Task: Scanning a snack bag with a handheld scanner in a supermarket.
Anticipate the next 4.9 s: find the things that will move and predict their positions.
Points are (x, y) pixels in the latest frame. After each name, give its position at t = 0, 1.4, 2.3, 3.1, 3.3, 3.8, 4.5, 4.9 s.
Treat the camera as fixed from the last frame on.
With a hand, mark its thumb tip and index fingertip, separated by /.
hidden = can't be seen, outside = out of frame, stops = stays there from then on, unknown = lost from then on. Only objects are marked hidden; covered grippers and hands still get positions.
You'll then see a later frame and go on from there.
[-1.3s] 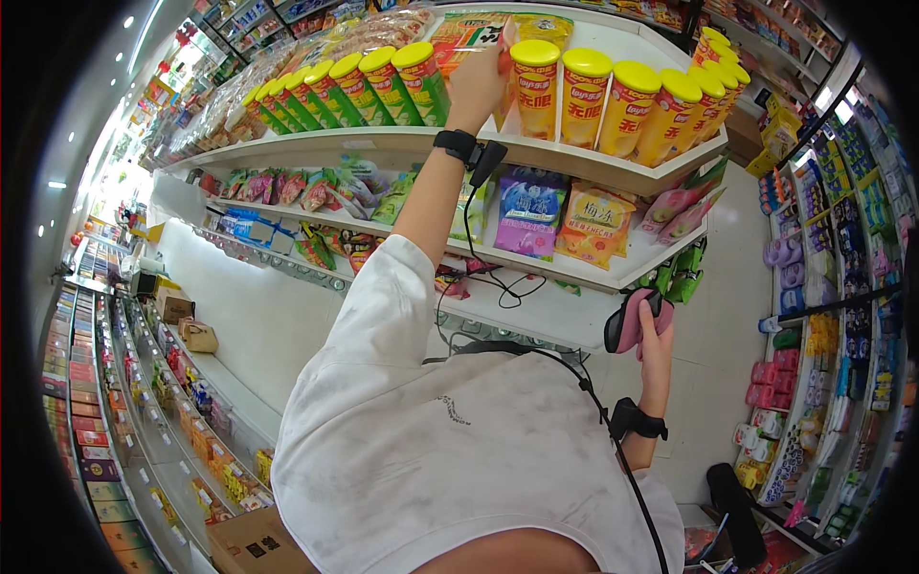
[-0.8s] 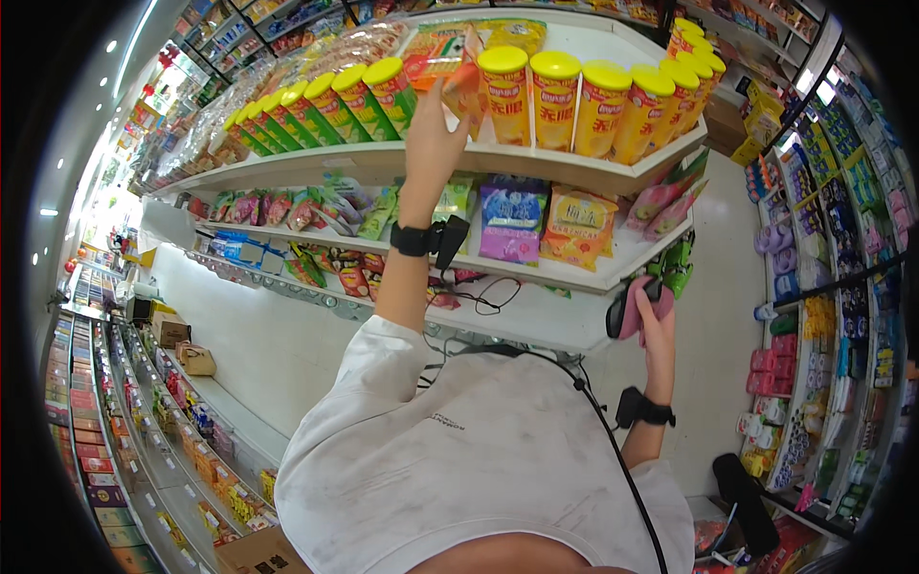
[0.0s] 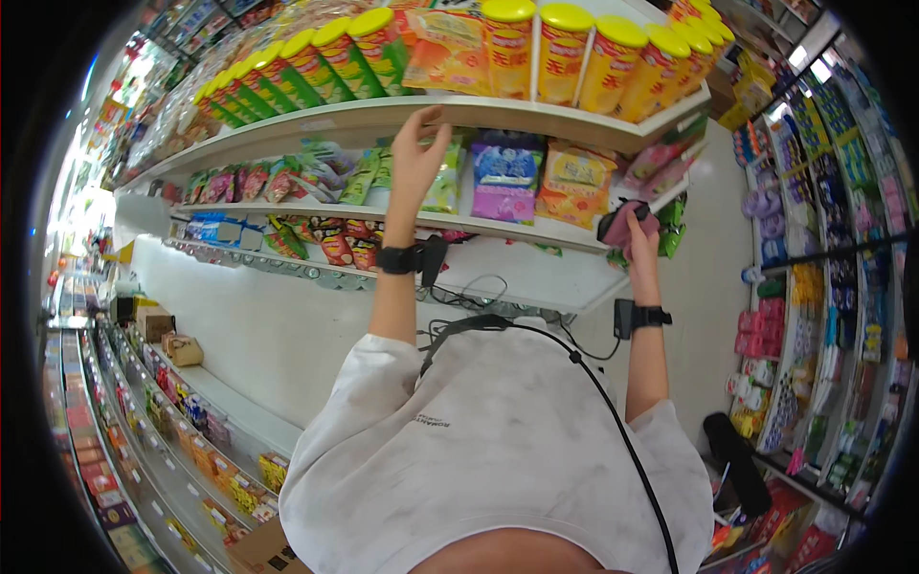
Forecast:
orange plum jelly snack bag: (576, 185) (573, 187) (590, 232) (594, 202) (581, 211) (582, 209) (586, 210) (574, 208)
gray and pink cleaning cloth: (625, 224) (608, 214) (682, 212) (679, 215) (631, 208) (628, 224) (664, 233) (694, 285)
left hand: (452, 130)/(440, 107) (552, 211)/(531, 173) (590, 196)/(595, 205) (595, 167)/(614, 174) (594, 168)/(615, 184) (590, 177)/(607, 195) (589, 175)/(605, 189) (571, 165)/(591, 183)
right hand: (632, 212)/(630, 222) (613, 201)/(615, 198) (661, 209)/(661, 198) (687, 224)/(668, 213) (635, 221)/(650, 191) (647, 232)/(659, 218) (689, 247)/(704, 240) (734, 279)/(742, 275)

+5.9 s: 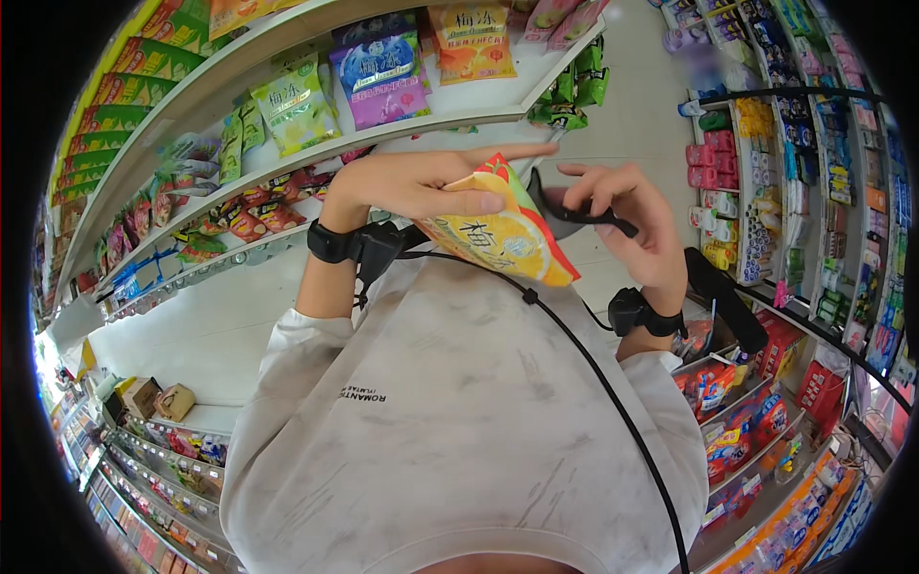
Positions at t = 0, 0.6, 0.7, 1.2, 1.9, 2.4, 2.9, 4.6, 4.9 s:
orange plum jelly snack bag: (498, 230) (521, 244) (522, 240) (514, 184) (532, 95) (501, 136) (513, 122) (509, 79) (517, 101)
gray and pink cleaning cloth: (567, 210) (552, 209) (553, 204) (554, 169) (470, 76) (527, 91) (588, 87) (487, 117) (576, 54)
left hand: (497, 208)/(511, 215) (490, 248)/(500, 242) (495, 243)/(501, 240) (493, 177)/(510, 172) (410, 65)/(456, 56) (466, 64)/(503, 72) (460, 58)/(504, 67) (444, 39)/(487, 43) (473, 35)/(511, 41)
right hand: (600, 232)/(599, 212) (585, 210)/(583, 186) (579, 191)/(578, 167) (558, 191)/(547, 171) (493, 143)/(477, 118) (547, 86)/(561, 78) (618, 74)/(624, 73) (478, 151)/(465, 92) (563, 63)/(573, 35)

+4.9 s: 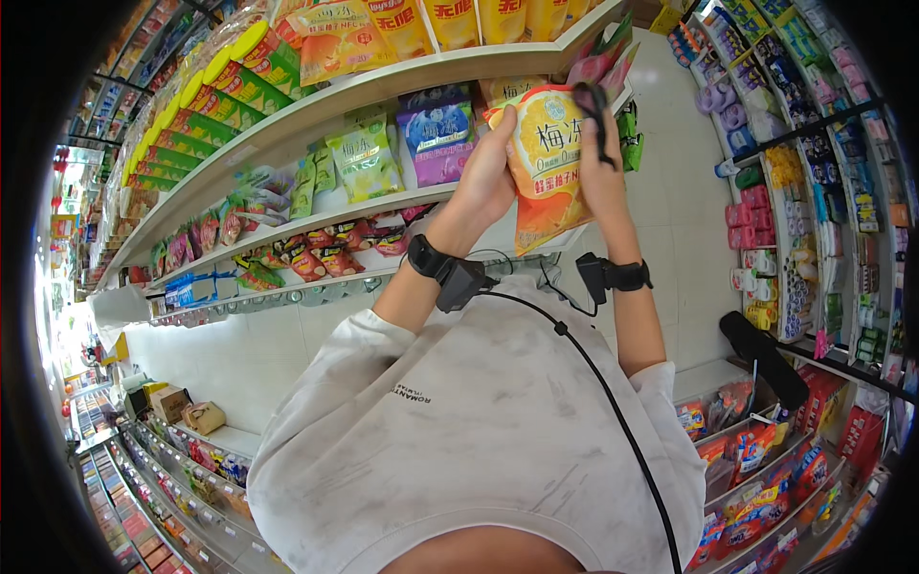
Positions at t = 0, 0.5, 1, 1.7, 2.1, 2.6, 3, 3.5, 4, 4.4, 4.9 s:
orange plum jelly snack bag: (549, 161) (600, 150) (657, 189) (619, 196) (567, 208) (533, 193) (578, 253) (646, 243) (640, 229) (624, 226) (581, 185)
gray and pink cleaning cloth: (595, 118) (664, 179) (719, 180) (637, 161) (624, 144) (608, 230) (607, 189) (686, 182) (708, 234) (696, 208) (694, 211)
left hand: (510, 106)/(542, 110) (573, 124)/(566, 113) (647, 213)/(639, 175) (617, 206)/(607, 182) (558, 225)/(548, 212) (524, 245)/(444, 186) (592, 235)/(592, 208) (645, 223)/(647, 209) (650, 226)/(635, 202) (632, 223)/(621, 199) (560, 179)/(563, 168)
right hand: (584, 126)/(592, 102) (629, 166)/(618, 154) (713, 174)/(705, 164) (633, 190)/(646, 147) (622, 156)/(615, 146) (553, 240)/(567, 204) (607, 211)/(595, 165) (691, 199)/(665, 179) (674, 236)/(675, 207) (698, 224)/(682, 193) (709, 212)/(694, 199)

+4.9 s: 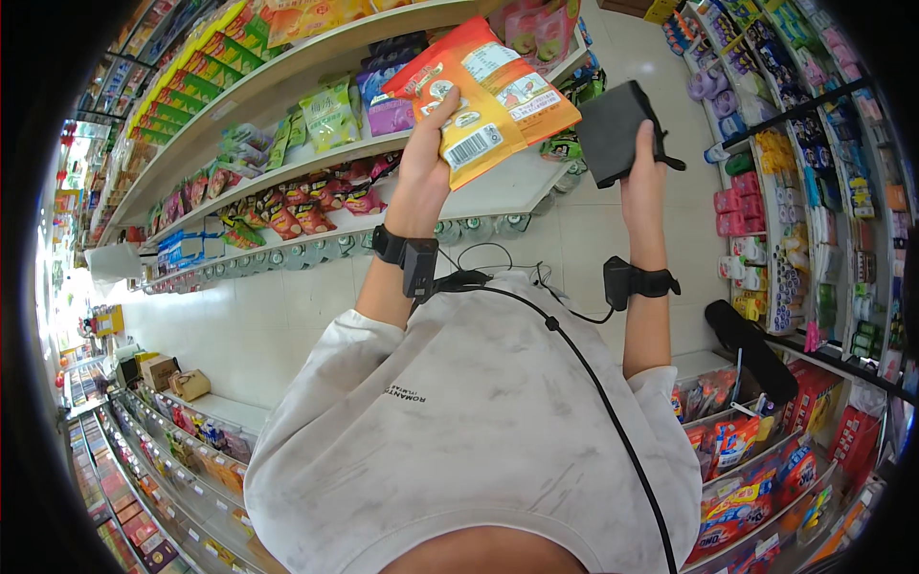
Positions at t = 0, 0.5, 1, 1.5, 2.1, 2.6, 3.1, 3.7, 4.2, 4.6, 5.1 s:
orange plum jelly snack bag: (481, 100) (493, 83) (508, 82) (491, 79) (553, 102) (630, 177) (668, 169) (652, 147) (647, 136) (610, 184) (652, 149)
gray and pink cleaning cloth: (619, 131) (592, 146) (597, 170) (667, 185) (679, 199) (742, 225) (740, 232) (743, 240) (731, 238) (755, 255) (733, 244)
left hand: (454, 93)/(466, 89) (475, 77)/(467, 64) (488, 76)/(474, 60) (477, 76)/(463, 60) (542, 89)/(523, 58) (627, 196)/(628, 166) (667, 159)/(664, 130) (648, 133)/(644, 110) (651, 126)/(649, 101) (616, 191)/(617, 162) (651, 140)/(640, 102)
right hand: (632, 127)/(622, 122) (658, 141)/(596, 113) (632, 159)/(611, 142) (709, 211)/(700, 186) (714, 227)/(704, 199) (764, 258)/(772, 240) (754, 257)/(758, 231) (760, 269)/(765, 248) (752, 267)/(758, 243) (769, 280)/(775, 257) (752, 272)/(757, 250)

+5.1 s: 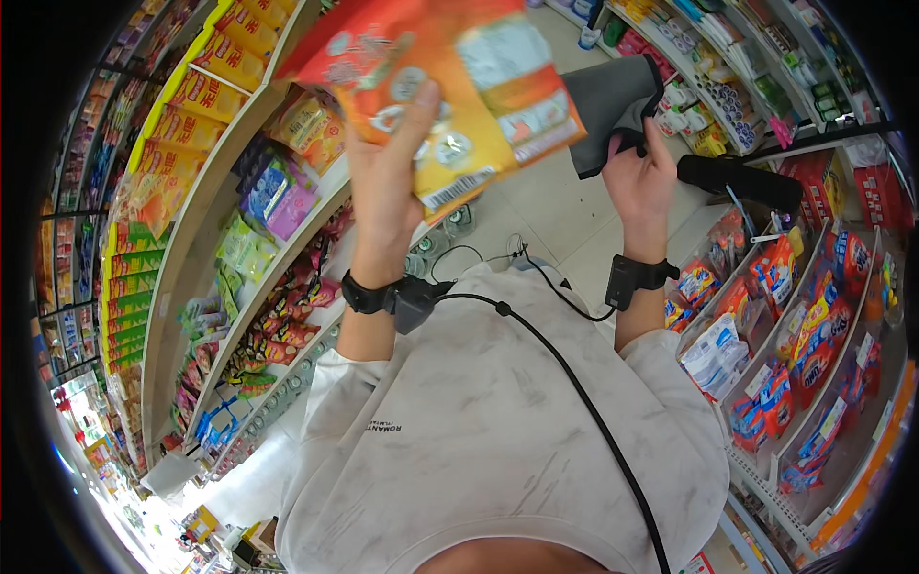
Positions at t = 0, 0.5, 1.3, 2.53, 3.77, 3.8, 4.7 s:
orange plum jelly snack bag: (445, 98) (439, 89) (508, 112) (436, 116) (274, 247) (271, 249) (356, 202)
gray and pink cleaning cloth: (615, 109) (610, 105) (615, 106) (510, 96) (331, 172) (342, 160) (360, 163)
left hand: (431, 94)/(407, 69) (435, 87)/(410, 60) (494, 107)/(479, 84) (446, 116)/(426, 94) (257, 258)/(261, 245) (255, 262)/(259, 248) (310, 199)/(343, 162)
right hand: (654, 120)/(642, 96) (649, 119)/(634, 90) (633, 120)/(596, 87) (495, 113)/(505, 83) (341, 195)/(331, 183) (348, 176)/(345, 168) (370, 199)/(356, 132)

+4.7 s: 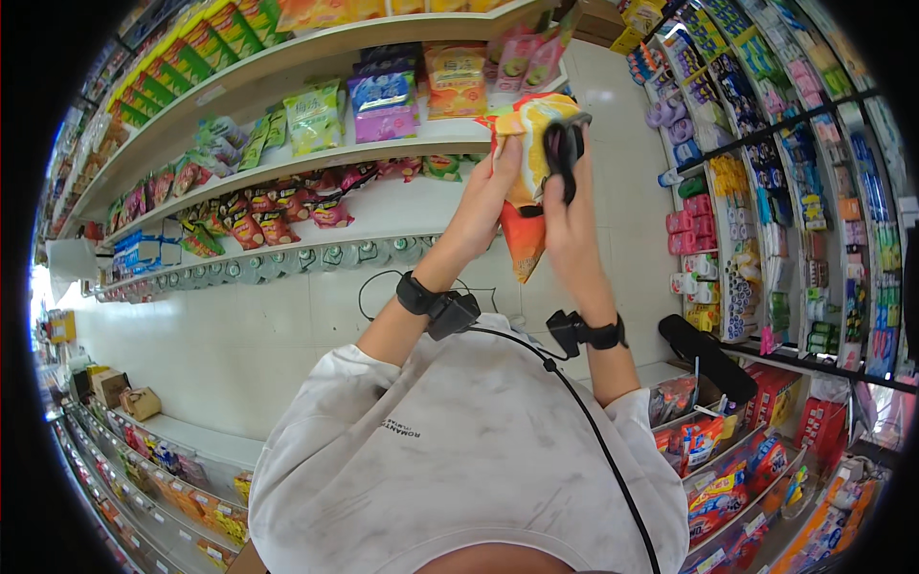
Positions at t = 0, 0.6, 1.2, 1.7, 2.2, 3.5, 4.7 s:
orange plum jelly snack bag: (528, 172) (669, 239) (670, 186) (628, 137) (682, 148) (661, 121) (480, 209)
gray and pink cleaning cloth: (563, 152) (706, 239) (691, 250) (683, 186) (723, 140) (692, 140) (556, 168)
left hand: (509, 137)/(538, 136) (679, 188)/(673, 187) (672, 130)/(669, 141) (624, 116)/(611, 102) (681, 140)/(669, 119) (645, 101)/(587, 82) (469, 206)/(449, 188)
right hand: (548, 181)/(576, 130) (705, 236)/(686, 218) (703, 221)/(681, 214) (663, 183)/(655, 171) (718, 142)/(707, 130) (680, 144)/(666, 136) (529, 209)/(517, 169)

